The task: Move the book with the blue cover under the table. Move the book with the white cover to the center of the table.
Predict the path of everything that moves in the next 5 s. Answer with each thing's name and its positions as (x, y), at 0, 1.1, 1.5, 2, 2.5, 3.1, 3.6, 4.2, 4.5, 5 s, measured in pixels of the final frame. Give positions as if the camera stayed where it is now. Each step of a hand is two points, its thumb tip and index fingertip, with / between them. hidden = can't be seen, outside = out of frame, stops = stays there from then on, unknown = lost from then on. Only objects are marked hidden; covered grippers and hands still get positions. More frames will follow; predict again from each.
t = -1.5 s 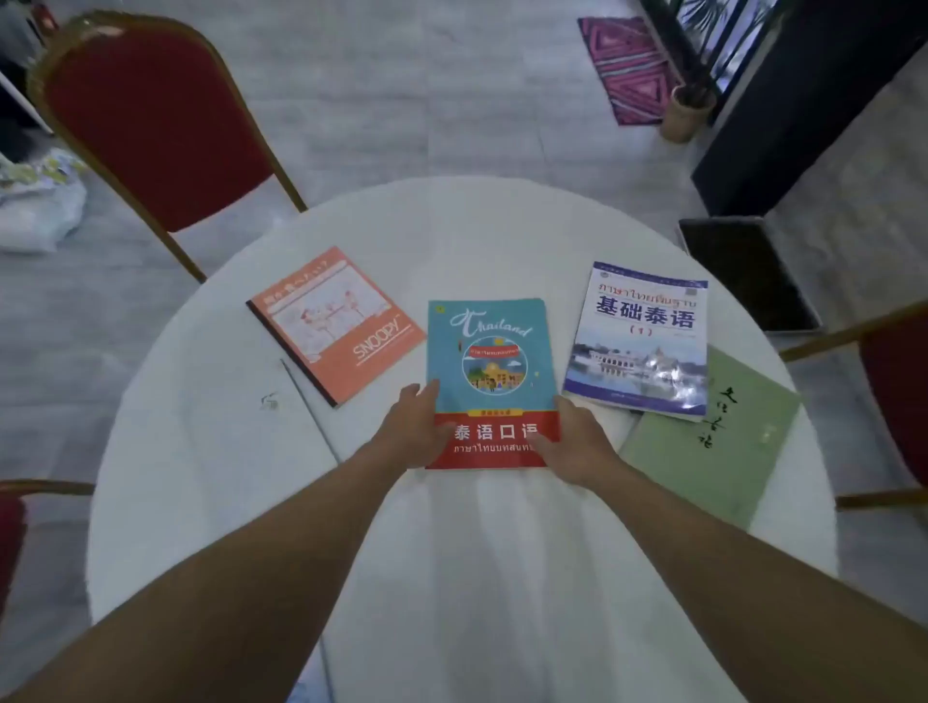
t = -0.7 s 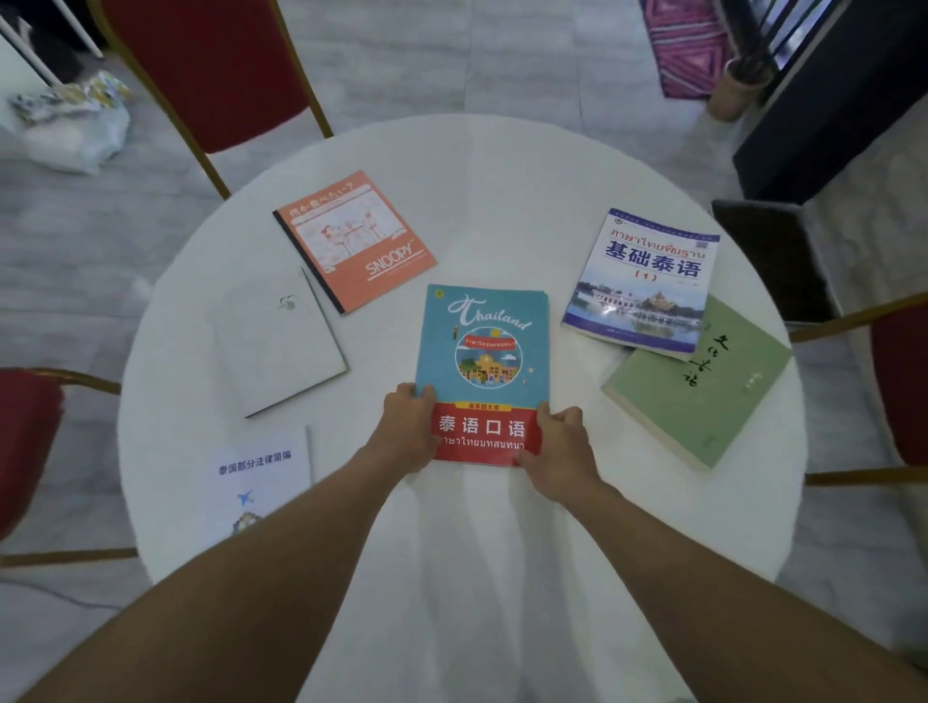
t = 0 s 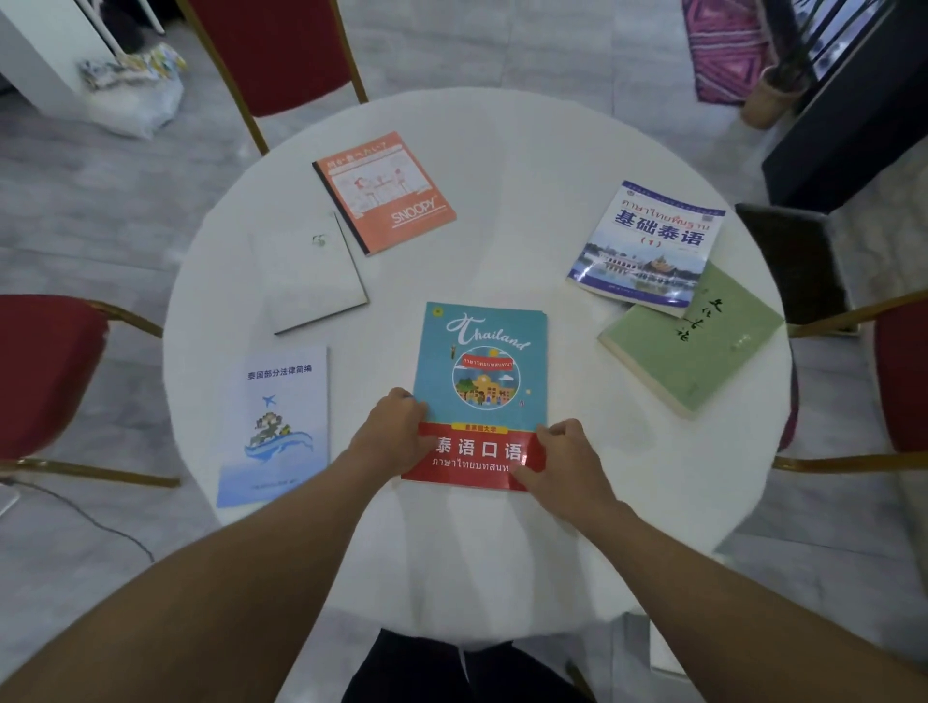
teal and red Thailand book: (480, 393) (479, 425) (482, 431) (474, 437) (474, 437) (474, 437) (474, 437) (474, 437) hidden hidden
white and navy Thai textbook: (648, 248) (648, 248) (648, 248) (648, 248) (653, 250) (637, 264) (544, 328) (488, 427) stops
left hand: (439, 432)/(425, 416) (445, 441)/(438, 390) (468, 387)/(459, 364) (572, 283)/(555, 251) (607, 262)/(595, 251) (609, 254)/(599, 235) (512, 336)/(500, 285) (452, 441)/(426, 386) (439, 434)/(420, 393) (437, 432)/(422, 399)
right hand: (509, 464)/(530, 440) (501, 455)/(536, 399) (532, 415)/(559, 387) (644, 317)/(671, 304) (670, 282)/(689, 274) (657, 305)/(677, 288) (560, 352)/(593, 326) (520, 450)/(544, 426) (502, 444)/(547, 414) (502, 444)/(555, 401)

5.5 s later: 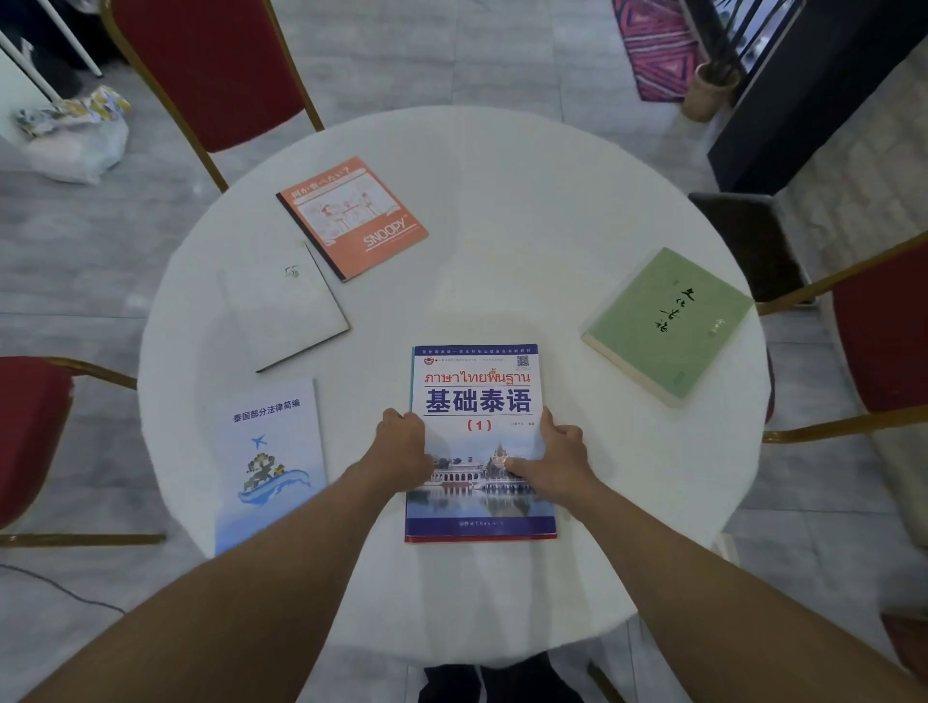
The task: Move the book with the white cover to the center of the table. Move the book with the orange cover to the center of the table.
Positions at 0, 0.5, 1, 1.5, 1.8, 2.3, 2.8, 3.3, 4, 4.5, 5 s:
orange Snoopy notebook: (352, 217) (352, 217) (352, 217) (352, 217) (348, 214) (370, 222) (402, 222) (463, 341) (483, 440) (477, 438) (461, 436)
left hand: (435, 458)/(419, 420) (434, 427)/(415, 383) (407, 330)/(376, 315) (366, 268)/(351, 264) (348, 252)/(336, 253) (342, 246)/(337, 241) (361, 228)/(345, 215) (414, 354)/(402, 347) (438, 455)/(417, 426) (436, 446)/(412, 419) (421, 449)/(397, 418)
right hand: (501, 455)/(544, 406) (500, 416)/(527, 381) (481, 344)/(516, 307) (422, 270)/(447, 243) (385, 242)/(399, 225) (407, 265)/(422, 249) (432, 248)/(446, 237) (498, 373)/(505, 352) (525, 477)/(539, 402) (513, 448)/(542, 391) (499, 441)/(518, 392)

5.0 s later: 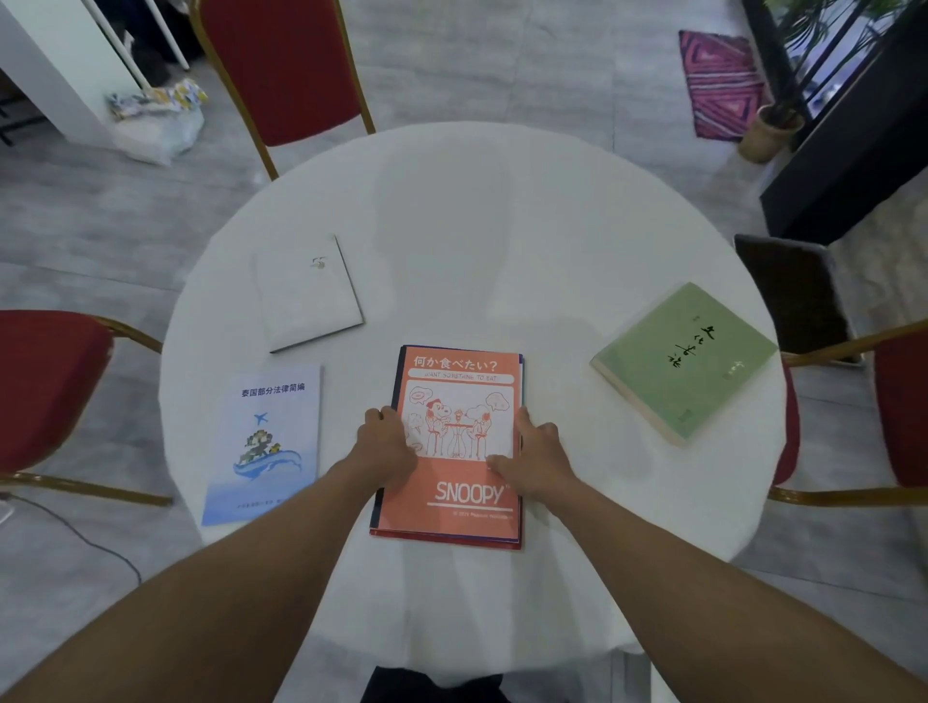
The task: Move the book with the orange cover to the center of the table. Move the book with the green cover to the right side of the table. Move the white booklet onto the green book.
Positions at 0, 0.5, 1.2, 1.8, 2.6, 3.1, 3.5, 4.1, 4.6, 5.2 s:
green calligraphy book: (684, 359) (684, 359) (664, 360) (621, 405) (636, 387) stops
plain white booklet: (307, 293) (307, 293) (307, 293) (307, 293) (307, 293) (307, 293) (307, 293) (316, 292) (373, 283) (563, 340)
left hand: (412, 449)/(395, 416) (531, 391)/(523, 355) (611, 372)/(603, 353) (584, 438)/(563, 412) (424, 396)/(410, 363) (313, 367)/(291, 348) (281, 329)/(260, 324) (276, 309)/(259, 308) (320, 277)/(323, 275) (513, 346)/(512, 333)
right hand: (489, 453)/(517, 407) (613, 405)/(638, 384) (654, 418)/(709, 404) (638, 482)/(677, 443) (499, 395)/(529, 358) (389, 368)/(420, 333) (338, 320)/(369, 298) (329, 321)/(358, 310) (386, 293)/(401, 294) (601, 364)/(599, 343)

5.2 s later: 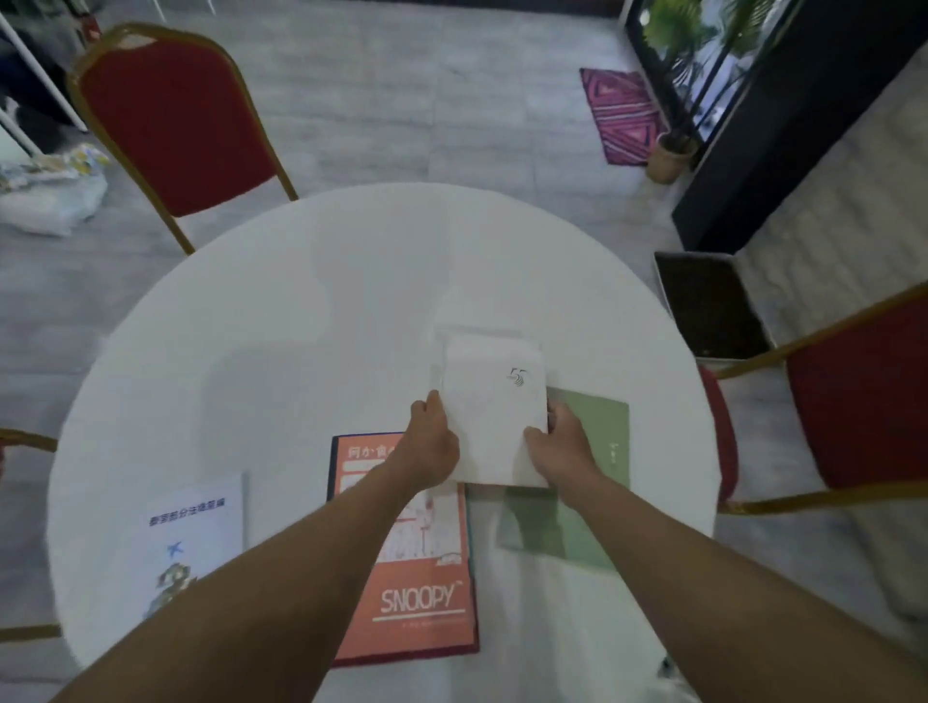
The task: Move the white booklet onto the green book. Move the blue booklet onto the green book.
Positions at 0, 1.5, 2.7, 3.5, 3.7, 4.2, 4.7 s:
plain white booklet: (494, 409) (555, 463) (589, 442) (589, 442) (589, 442) (589, 442) hidden
light blue illustrated booklet: (181, 568) (181, 568) (190, 579) (268, 487) (357, 463) (541, 469) (566, 468)
left hand: (443, 428)/(442, 411) (518, 473)/(504, 434) (179, 575)/(120, 572) (202, 469)/(210, 456) (312, 456)/(286, 416) (506, 451)/(491, 406) (536, 457)/(514, 415)
right hand: (534, 433)/(530, 409) (602, 482)/(622, 451) (235, 569)/(243, 516) (318, 472)/(321, 461) (400, 459)/(404, 440) (583, 479)/(576, 446) (612, 480)/(612, 466)

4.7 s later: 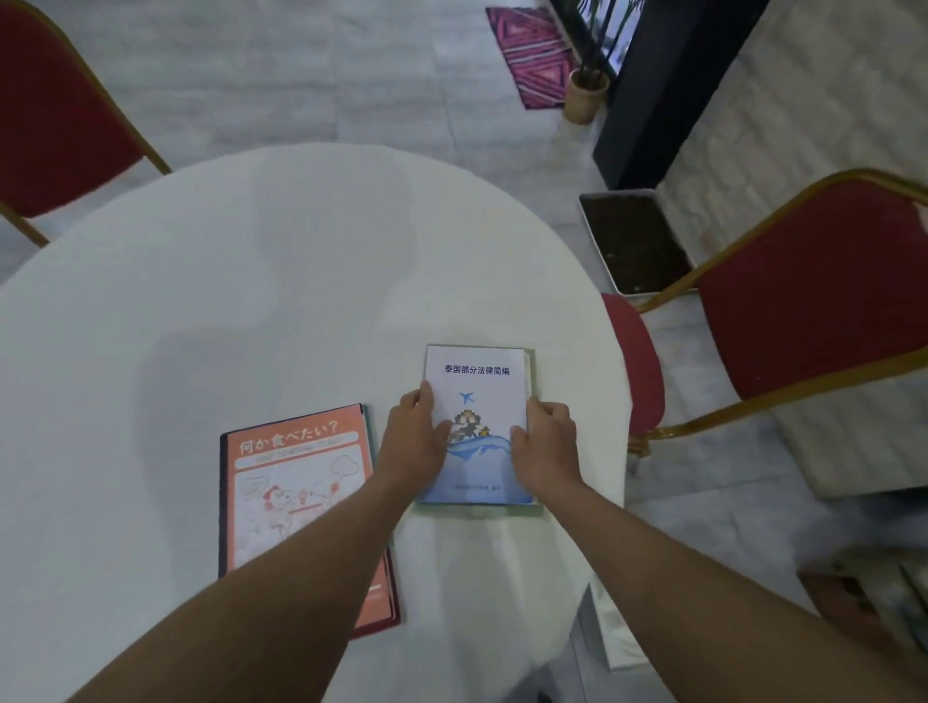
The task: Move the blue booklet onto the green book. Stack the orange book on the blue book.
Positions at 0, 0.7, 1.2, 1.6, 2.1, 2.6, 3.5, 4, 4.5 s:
teal and red Thailand book: hidden hidden hidden hidden hidden (192, 346) (218, 349) (223, 353) (229, 355)
white and navy Thai textbook: hidden hidden hidden hidden hidden (200, 363) (225, 363) (230, 369) (236, 370)
orange Snoopy notebook: (302, 515) (302, 515) (298, 531) (300, 528) (218, 461) (219, 433) (234, 433) (241, 438) (245, 442)
left hand: (445, 419)/(420, 380) (405, 432)/(383, 387) (262, 496)/(216, 478) (261, 500)/(244, 496) (159, 441)/(145, 409) (161, 453)/(121, 405) (182, 438)/(155, 403) (180, 449)/(163, 418) (180, 457)/(171, 424)
right hand: (523, 429)/(525, 415) (488, 431)/(511, 398) (327, 488)/(362, 451) (328, 495)/(361, 460) (257, 425)/(291, 364) (298, 418)/(287, 379) (314, 423)/(313, 388) (320, 426)/(317, 392) (324, 427)/(320, 399)

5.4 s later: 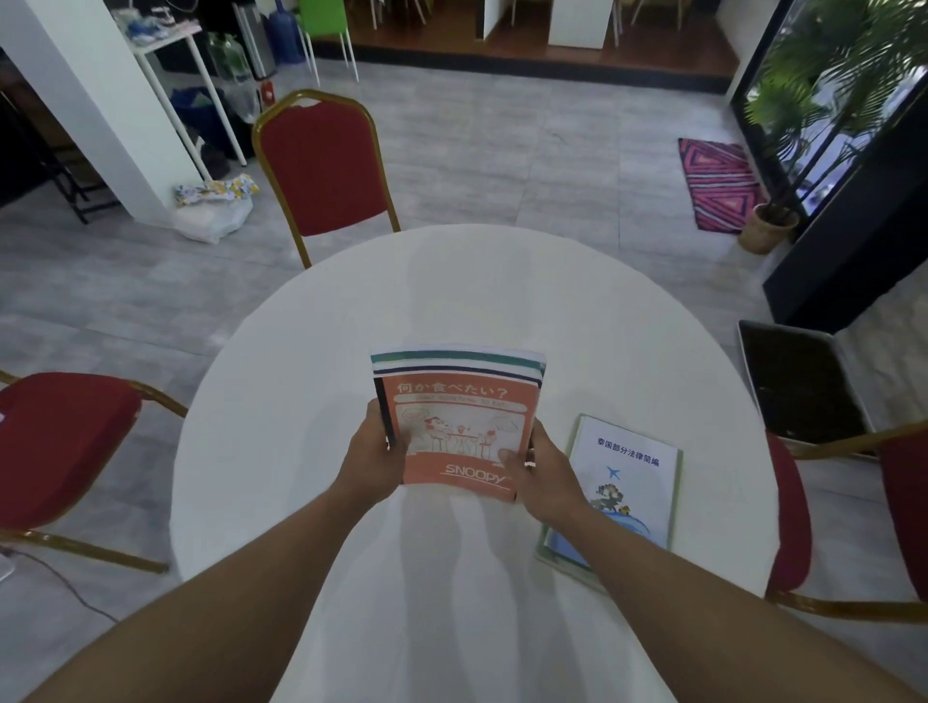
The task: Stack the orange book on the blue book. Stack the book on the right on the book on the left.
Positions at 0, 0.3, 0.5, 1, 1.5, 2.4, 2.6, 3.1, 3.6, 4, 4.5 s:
orange Snoopy notebook: (460, 433) (465, 418) (467, 404) (476, 373) (474, 377) (483, 385) stops
green calligraphy book: (560, 562) (560, 562) (560, 562) (560, 562) (560, 562) (580, 593) (579, 602) (645, 383) (624, 411) (626, 415) (622, 419)
plain white booklet: hidden hidden hidden hidden hidden hidden hidden (657, 392) (638, 423) (638, 425) (634, 430)
light blue illustrated booklet: (615, 496) (615, 496) (615, 496) (615, 496) (615, 496) (614, 501) (617, 508) (637, 448) (625, 464) stops
left hand: (416, 417)/(407, 398) (415, 404)/(419, 395) (422, 391)/(421, 390) (437, 370)/(430, 364) (448, 383)/(424, 357) (591, 489)/(572, 492) (590, 498)/(580, 490) (606, 441)/(600, 399) (591, 452)/(589, 400) stops
right hand: (502, 448)/(505, 421) (510, 420)/(502, 408) (510, 408)/(504, 401) (514, 381)/(511, 382) (523, 385)/(539, 384) (637, 501)/(662, 515) (639, 510)/(660, 519) (662, 459)/(696, 423) (657, 483)/(680, 443) (657, 486)/(680, 447) (642, 485)/(676, 452)

